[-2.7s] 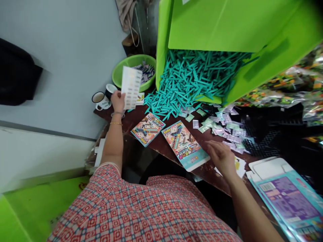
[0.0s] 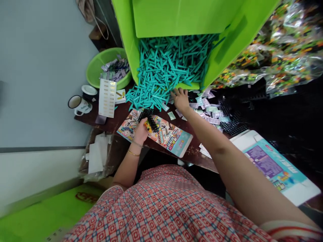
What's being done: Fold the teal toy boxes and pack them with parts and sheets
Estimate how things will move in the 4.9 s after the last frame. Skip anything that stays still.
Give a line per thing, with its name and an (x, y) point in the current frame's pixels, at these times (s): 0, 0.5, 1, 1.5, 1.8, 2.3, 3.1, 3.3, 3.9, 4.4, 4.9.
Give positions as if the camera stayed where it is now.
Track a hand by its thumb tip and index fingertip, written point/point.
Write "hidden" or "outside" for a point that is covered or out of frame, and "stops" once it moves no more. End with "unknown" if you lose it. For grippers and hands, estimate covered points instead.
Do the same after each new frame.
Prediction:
teal toy box: (171, 136) (171, 136) (171, 136) (171, 136) (172, 132) (171, 131) (174, 130) (173, 129) (172, 134) (173, 132) (130, 124)
bunch of black plate, brick bag and teal tool: hidden (153, 124) (151, 121) (210, 120) (209, 137) (168, 136) (176, 134) hidden hidden hidden hidden
right hand: (170, 96)/(169, 96) (167, 104)/(168, 104) (155, 127)/(153, 119) (213, 122)/(209, 116) (219, 144)/(210, 128) (174, 139)/(171, 132) (191, 123)/(178, 117) (186, 126)/(178, 117) (176, 127)/(167, 124) (180, 132)/(172, 124) (239, 154)/(246, 146)

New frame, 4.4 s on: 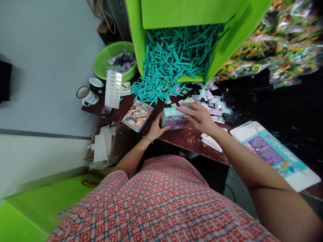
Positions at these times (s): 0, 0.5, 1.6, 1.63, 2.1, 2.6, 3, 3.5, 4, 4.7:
teal toy box: (176, 118) (135, 112) stops
teal toy box: (273, 155) (273, 155) (275, 141) (250, 138) (194, 123) (188, 130) (176, 131) (174, 138) (171, 140) (169, 144)
left hand: (172, 126)/(167, 115) (140, 127)/(137, 114) (223, 161)/(221, 137) (222, 154)/(220, 133) (193, 130)/(188, 129) (189, 124)/(183, 120) (170, 118)/(163, 108) (168, 125)/(170, 124) (159, 122)/(166, 119) (163, 134)/(165, 131)
right hand: (183, 116)/(175, 109) (241, 143)/(248, 135) (306, 149)/(314, 142) (288, 146)/(302, 137) (201, 128)/(221, 112) (194, 120)/(196, 112) (184, 130)/(182, 125) (185, 124)/(182, 119) (174, 127)/(170, 124) (179, 137)/(173, 131)

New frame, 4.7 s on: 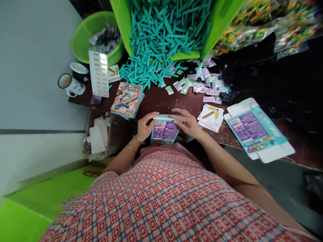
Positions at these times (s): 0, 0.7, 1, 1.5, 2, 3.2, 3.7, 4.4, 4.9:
teal toy box: (165, 129) (163, 118) (173, 106) (164, 101) (166, 98) (165, 101) (162, 100) (168, 103) (157, 94)
small white instruction sheet: (211, 116) (211, 116) (211, 116) (211, 116) (211, 116) (211, 116) (215, 119) (163, 117) hidden
small purple sachet: (212, 99) (212, 99) (212, 99) (186, 108) hidden hidden hidden hidden hidden
left hand: (157, 120)/(159, 117) (147, 107)/(148, 102) (160, 111)/(158, 98) (168, 129)/(172, 120) (160, 99)/(161, 102) (162, 127)/(166, 111) (149, 104)/(151, 98) (157, 101)/(162, 99) (147, 94)/(153, 94)
right hand: (174, 122)/(168, 116) (179, 120)/(176, 106) (166, 115)/(165, 111) (186, 110)/(182, 107) (184, 130)/(179, 128) (210, 122)/(210, 124) (212, 121)/(213, 125) (157, 111)/(155, 112) (160, 103)/(148, 104)

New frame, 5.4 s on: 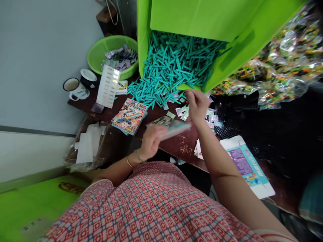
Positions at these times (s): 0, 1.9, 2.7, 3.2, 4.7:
teal toy box: (169, 127) (164, 129) (176, 133) (179, 139) (177, 131)
bag of colourful bricks with black plate: hidden (188, 116) (219, 145) (191, 134) (176, 131)
right hand: (183, 98)/(176, 101) (187, 131)/(189, 123) (224, 147)/(221, 139) (196, 142)/(193, 133) (188, 126)/(183, 121)

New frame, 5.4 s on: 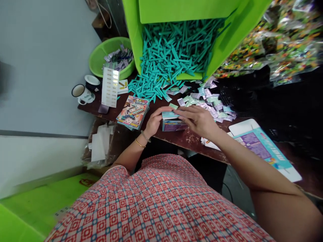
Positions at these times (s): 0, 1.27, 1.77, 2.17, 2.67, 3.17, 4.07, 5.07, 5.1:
teal toy box: (175, 121) (128, 109) (126, 105) stops
teal toy box: (262, 151) (262, 151) (262, 151) (274, 150) (289, 155) (220, 133) (183, 131) (168, 138) (168, 138)
left hand: (165, 117)/(173, 114) (127, 102)/(125, 103) (125, 101)/(124, 103) (113, 103)/(108, 88) (218, 160)/(221, 156) (199, 129)/(191, 122) (180, 125)/(173, 121) (160, 123)/(159, 123) (160, 123)/(158, 123)
right hand: (180, 119)/(172, 114) (135, 124)/(137, 127) (133, 121)/(134, 113) (236, 134)/(253, 129) outside (195, 134)/(210, 113) (188, 119)/(188, 111) (176, 132)/(173, 134) (177, 132)/(172, 134)

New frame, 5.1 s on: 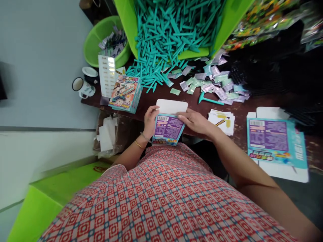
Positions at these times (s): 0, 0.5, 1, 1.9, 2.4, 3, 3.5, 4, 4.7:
teal toy box: (169, 125) (168, 126) (170, 127) (167, 102) (159, 107) (166, 107) (170, 108) (175, 108) (173, 104)
small white instruction sheet: (222, 122) (222, 122) (222, 122) (222, 122) (222, 122) (222, 122) (220, 120) (196, 119) hidden
small green sachet: (175, 91) (175, 91) (175, 91) (175, 91) (174, 92) (187, 125) hidden hidden hidden
left hand: (159, 110)/(158, 110) (159, 116)/(163, 106) (163, 109)/(167, 104) (137, 93)/(141, 88) (174, 132)/(172, 117) (162, 108)/(163, 111) (168, 116)/(166, 120) (170, 105)/(166, 112) (187, 107)/(192, 110)
right hand: (178, 118)/(174, 120) (184, 112)/(176, 110) (175, 111)/(169, 110) (171, 123)/(173, 107) (178, 98)/(172, 94) (186, 126)/(177, 123) (224, 132)/(217, 128) (209, 123)/(202, 119) (251, 97)/(272, 75)

